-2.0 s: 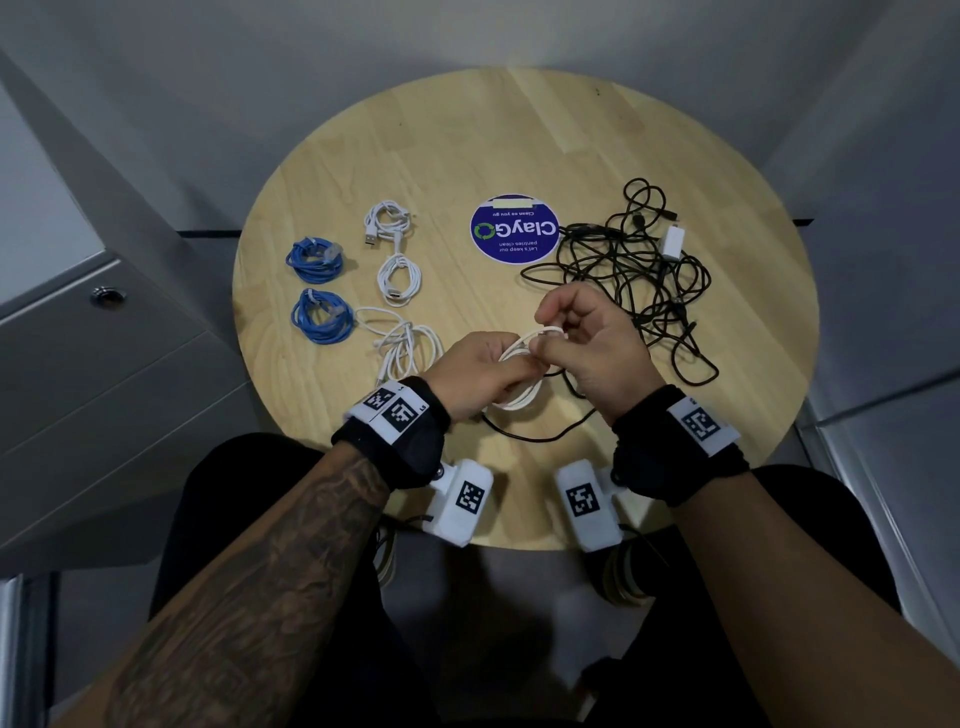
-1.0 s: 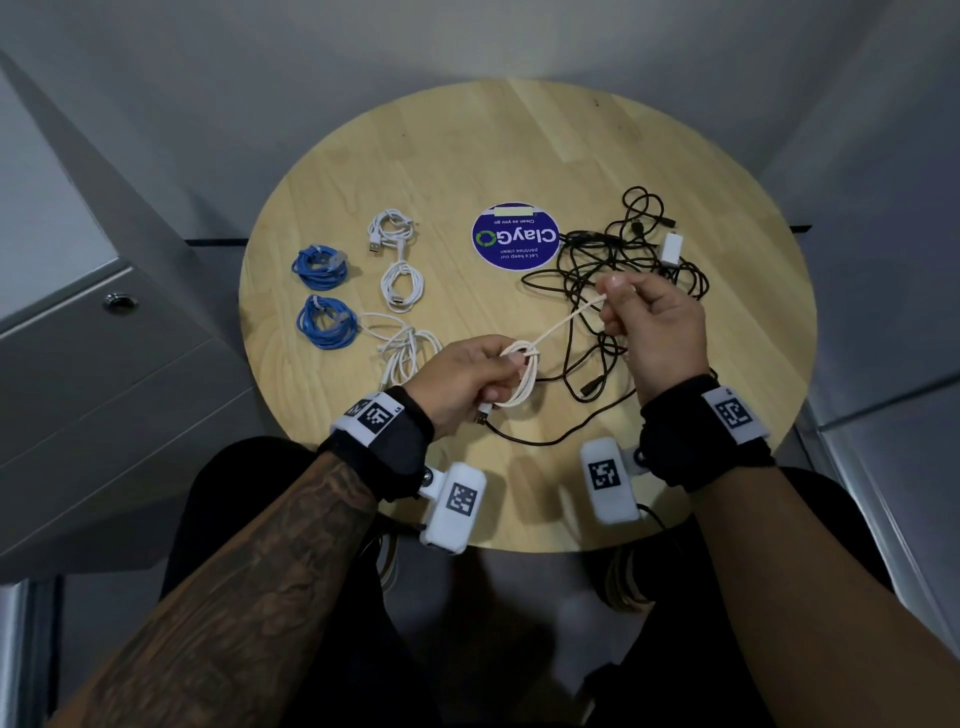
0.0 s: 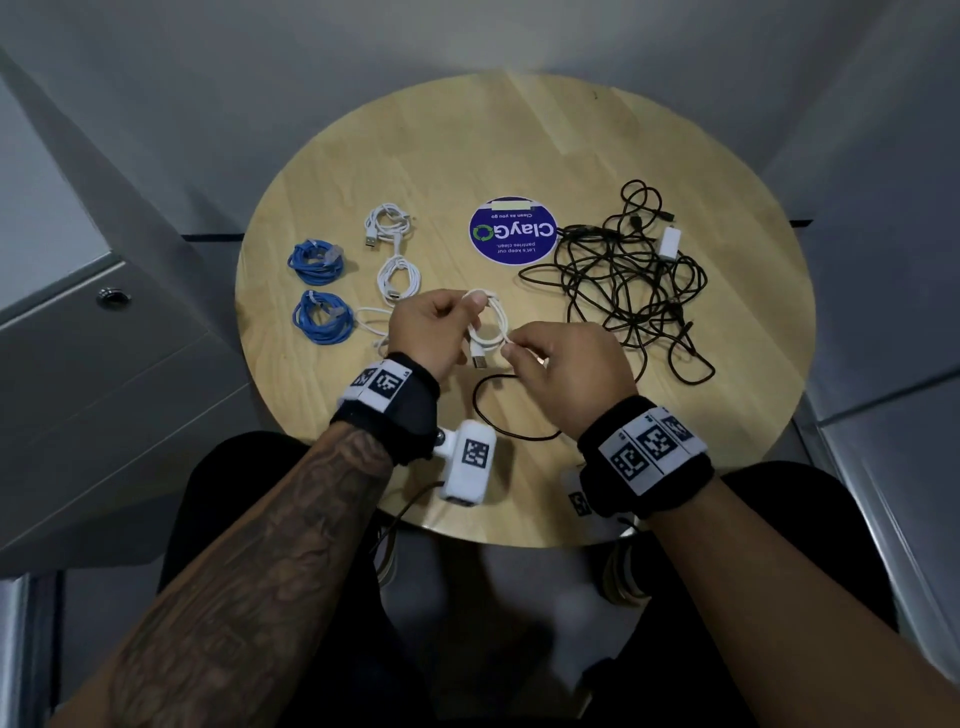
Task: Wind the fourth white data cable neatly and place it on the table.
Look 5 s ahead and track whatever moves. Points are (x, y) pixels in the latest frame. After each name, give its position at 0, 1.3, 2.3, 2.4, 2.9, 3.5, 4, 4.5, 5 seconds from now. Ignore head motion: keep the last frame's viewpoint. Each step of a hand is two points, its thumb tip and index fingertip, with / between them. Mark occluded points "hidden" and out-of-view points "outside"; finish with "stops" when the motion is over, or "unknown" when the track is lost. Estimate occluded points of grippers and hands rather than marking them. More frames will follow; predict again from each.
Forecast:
small white data cable: (486, 321) (457, 282) stops
white data cable: (377, 330) (401, 401) (475, 365) (475, 363) (489, 355) (488, 347) (493, 369) (492, 357) (453, 327)
left hand: (477, 293)/(479, 315) (415, 334)/(429, 338) (478, 337)/(489, 318) (471, 315)/(494, 318) (495, 337)/(501, 333) (493, 332)/(497, 321) (497, 345)/(495, 352) (491, 339)/(482, 347) (440, 305)/(433, 318)
right hand: (509, 342)/(506, 340) (500, 368)/(501, 354) (493, 348)/(492, 336) (494, 353)/(498, 339) (520, 325)/(522, 320) (518, 338)/(514, 313) (515, 331)/(515, 335) (508, 339)/(513, 335) (517, 350)/(510, 352)

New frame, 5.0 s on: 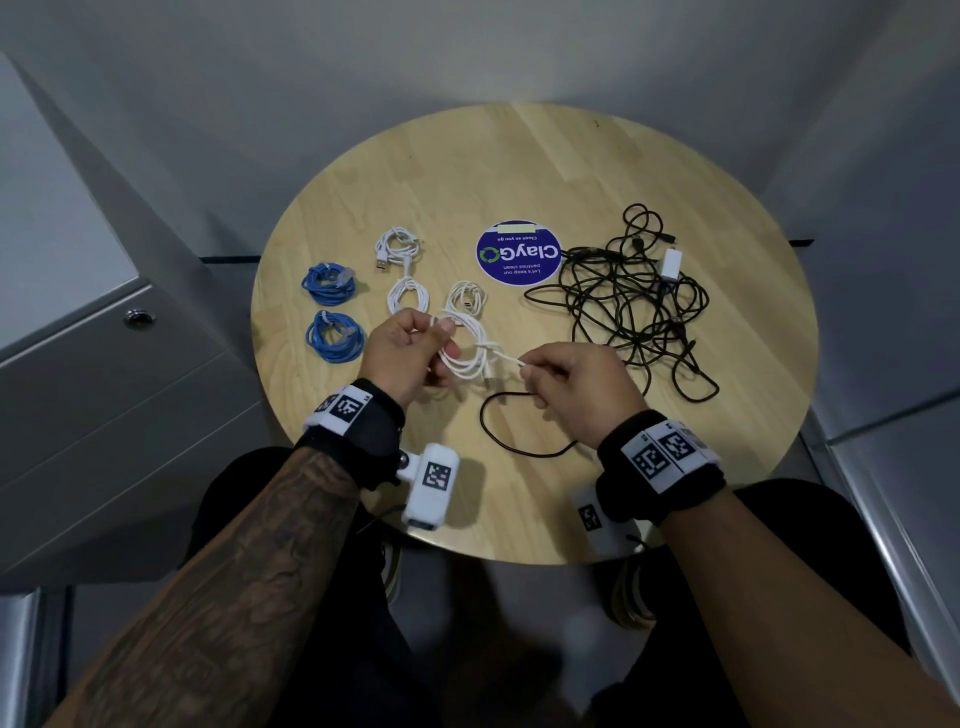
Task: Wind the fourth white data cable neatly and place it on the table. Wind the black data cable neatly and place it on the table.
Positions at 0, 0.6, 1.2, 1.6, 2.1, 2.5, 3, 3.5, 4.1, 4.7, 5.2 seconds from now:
white data cable: (465, 347) (463, 338) (503, 374) (514, 381) (496, 357) (486, 340) (494, 345) (454, 339) (475, 368) (418, 384) (420, 395)
black data cable: (610, 327) (610, 327) (610, 327) (610, 327) (610, 327) (610, 327) (610, 327) (610, 327) (610, 327) (602, 357) (609, 349)
left hand: (449, 324)/(442, 337) (446, 320)/(440, 332) (491, 352)/(490, 359) (504, 361)/(507, 362) (481, 339)/(481, 349) (473, 331)/(468, 339) (482, 337)/(481, 342) (437, 321)/(440, 335) (463, 359)/(467, 332) (399, 348)/(386, 342) (579, 368)/(572, 346)
right hand: (524, 368)/(517, 370) (563, 353)/(556, 352) (516, 370)/(511, 363) (508, 375)/(522, 369) (491, 387)/(484, 369) (492, 383)/(495, 364) (496, 385)/(498, 363) (524, 364)/(520, 355) (476, 388)/(481, 398) (628, 339)/(627, 328) (618, 339)/(614, 349)

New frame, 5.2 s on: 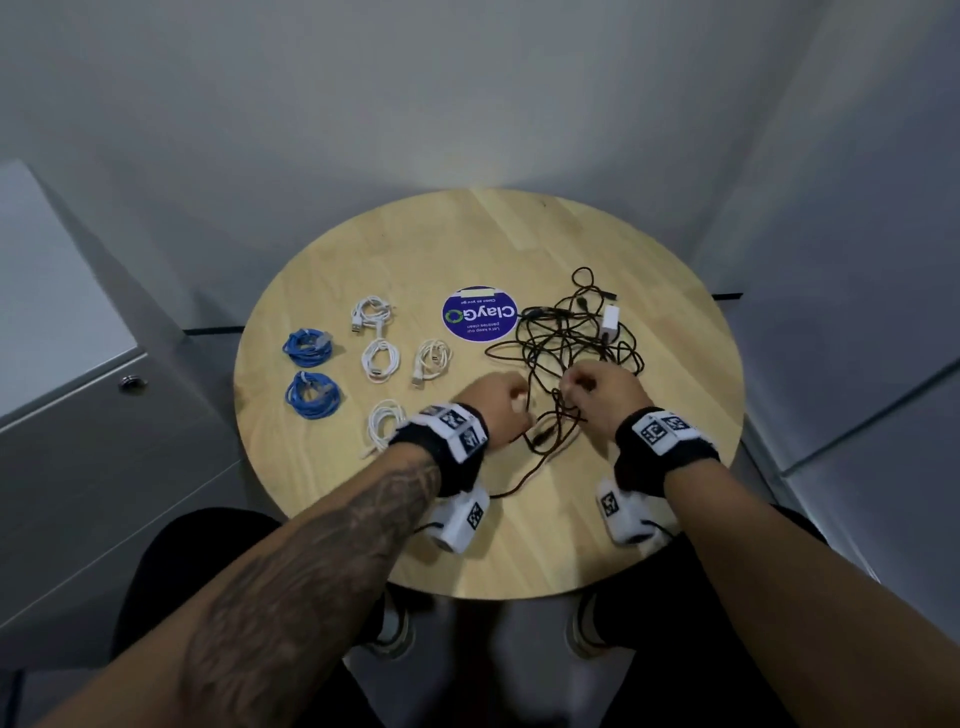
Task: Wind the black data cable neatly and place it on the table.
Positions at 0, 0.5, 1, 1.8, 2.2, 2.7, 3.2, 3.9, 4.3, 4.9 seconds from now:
black data cable: (552, 390) (574, 321) (551, 80) (607, 85) outside outside (586, 136) outside (558, 209) (503, 244)
left hand: (533, 411)/(527, 392) (541, 286)/(508, 245) (524, 191)/(535, 221) (576, 154)/(587, 147) (524, 199)/(527, 158) (605, 269)/(609, 276) (524, 16)/(551, 33) (555, 261)/(587, 236) (388, 177)/(383, 176) (306, 140)/(318, 133)
right hand: (567, 384)/(563, 392) (625, 207)/(599, 191) (693, 6)/outside (611, 88)/(596, 93) outside outside (552, 163)/(560, 196) outside (727, 171)/(734, 213) (648, 305)/(663, 316)

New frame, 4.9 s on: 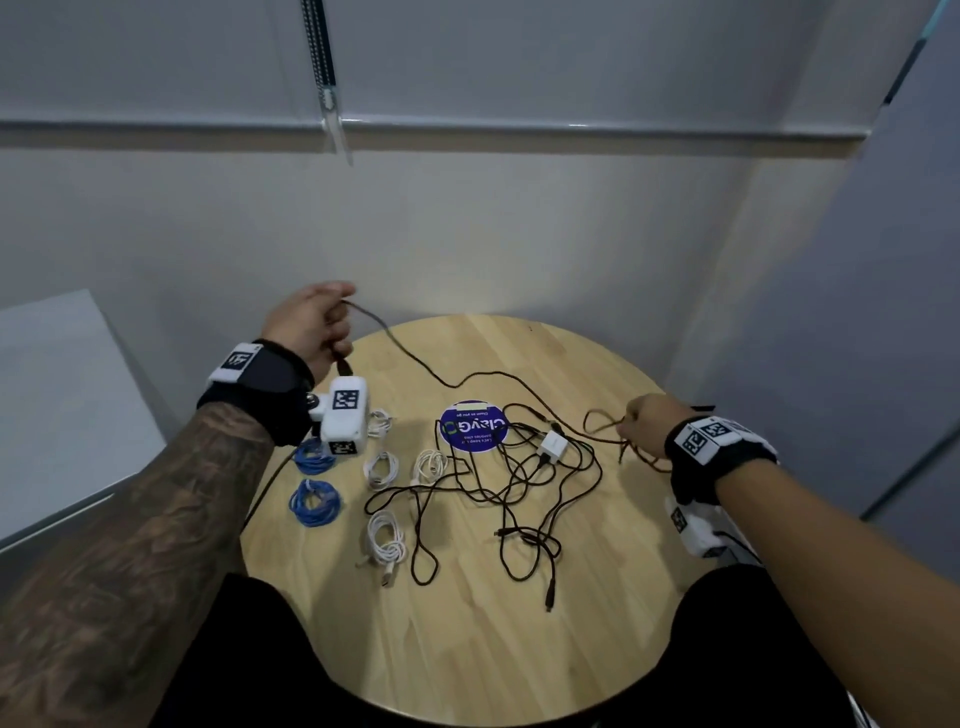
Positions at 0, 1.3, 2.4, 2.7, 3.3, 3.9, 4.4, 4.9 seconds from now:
black data cable: (495, 375) (486, 409) (534, 361) (537, 355) (469, 385) (517, 385) (487, 406) (497, 406)
left hand: (342, 294)/(352, 291) (468, 345)/(475, 333) (501, 388)/(527, 407) (513, 386)/(540, 396) (465, 361)/(474, 349) (509, 378)/(534, 376) (489, 390)/(507, 391) (485, 374)/(496, 393)
right hand: (620, 424)/(634, 434) (487, 443)/(482, 452) (580, 308)/(578, 320) (602, 291)/(598, 303) (496, 451)/(507, 470) (544, 379)/(526, 389) (518, 424)/(511, 441) (536, 387)/(531, 407)

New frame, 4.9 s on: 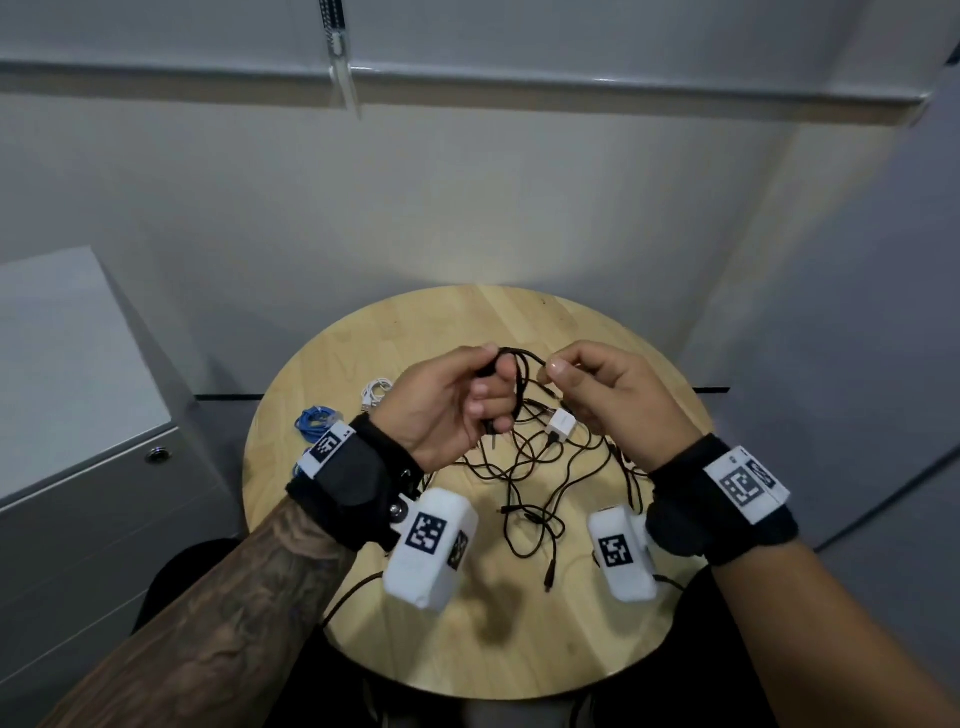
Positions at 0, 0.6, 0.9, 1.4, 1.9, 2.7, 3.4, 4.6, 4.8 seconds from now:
black data cable: (510, 383) (508, 408) (412, 332) (485, 392) (469, 348) (509, 388) (503, 429) (514, 427) (509, 420)
left hand: (498, 349)/(509, 370) (504, 396)/(515, 420) (399, 315)/(406, 300) (486, 370)/(504, 381) (456, 323)/(488, 318) (495, 363)/(515, 379) (506, 397)/(532, 431) (514, 387)/(490, 431) (503, 365)/(476, 414)
right hand: (552, 364)/(545, 385) (597, 336)/(597, 352) (525, 427)/(537, 432) (516, 403)/(519, 409) (518, 409)/(498, 409) (544, 374)/(525, 376) (539, 373)/(532, 386) (525, 403)/(521, 399) (509, 410)/(506, 417)

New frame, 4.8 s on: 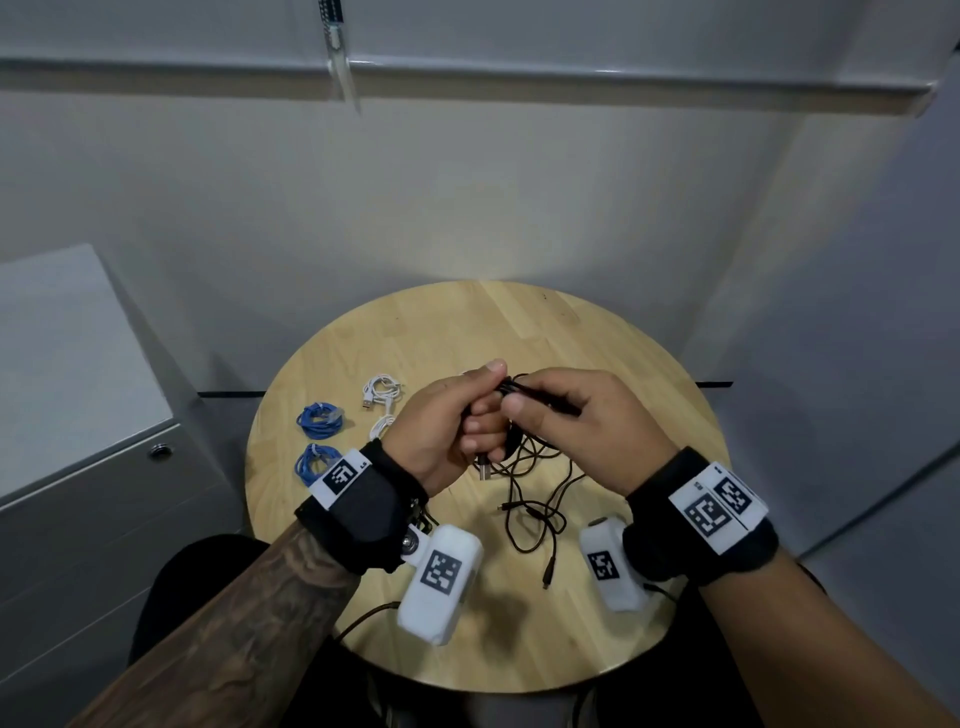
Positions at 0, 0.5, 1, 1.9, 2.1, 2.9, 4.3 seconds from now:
black data cable: (510, 414) (503, 429) (514, 431) (493, 396) (489, 385) (501, 414) (486, 388)
left hand: (503, 359)/(477, 409) (502, 378)/(502, 422) (507, 390)/(507, 433) (472, 348)/(467, 383) (463, 339)/(468, 371) (531, 401)/(527, 415) (480, 354)/(494, 363)
right hand: (510, 404)/(507, 412) (517, 439)/(524, 448) (525, 443)/(508, 436) (535, 366)/(529, 348) (507, 376)/(501, 367) (532, 356)/(520, 375) (532, 400)/(521, 392)

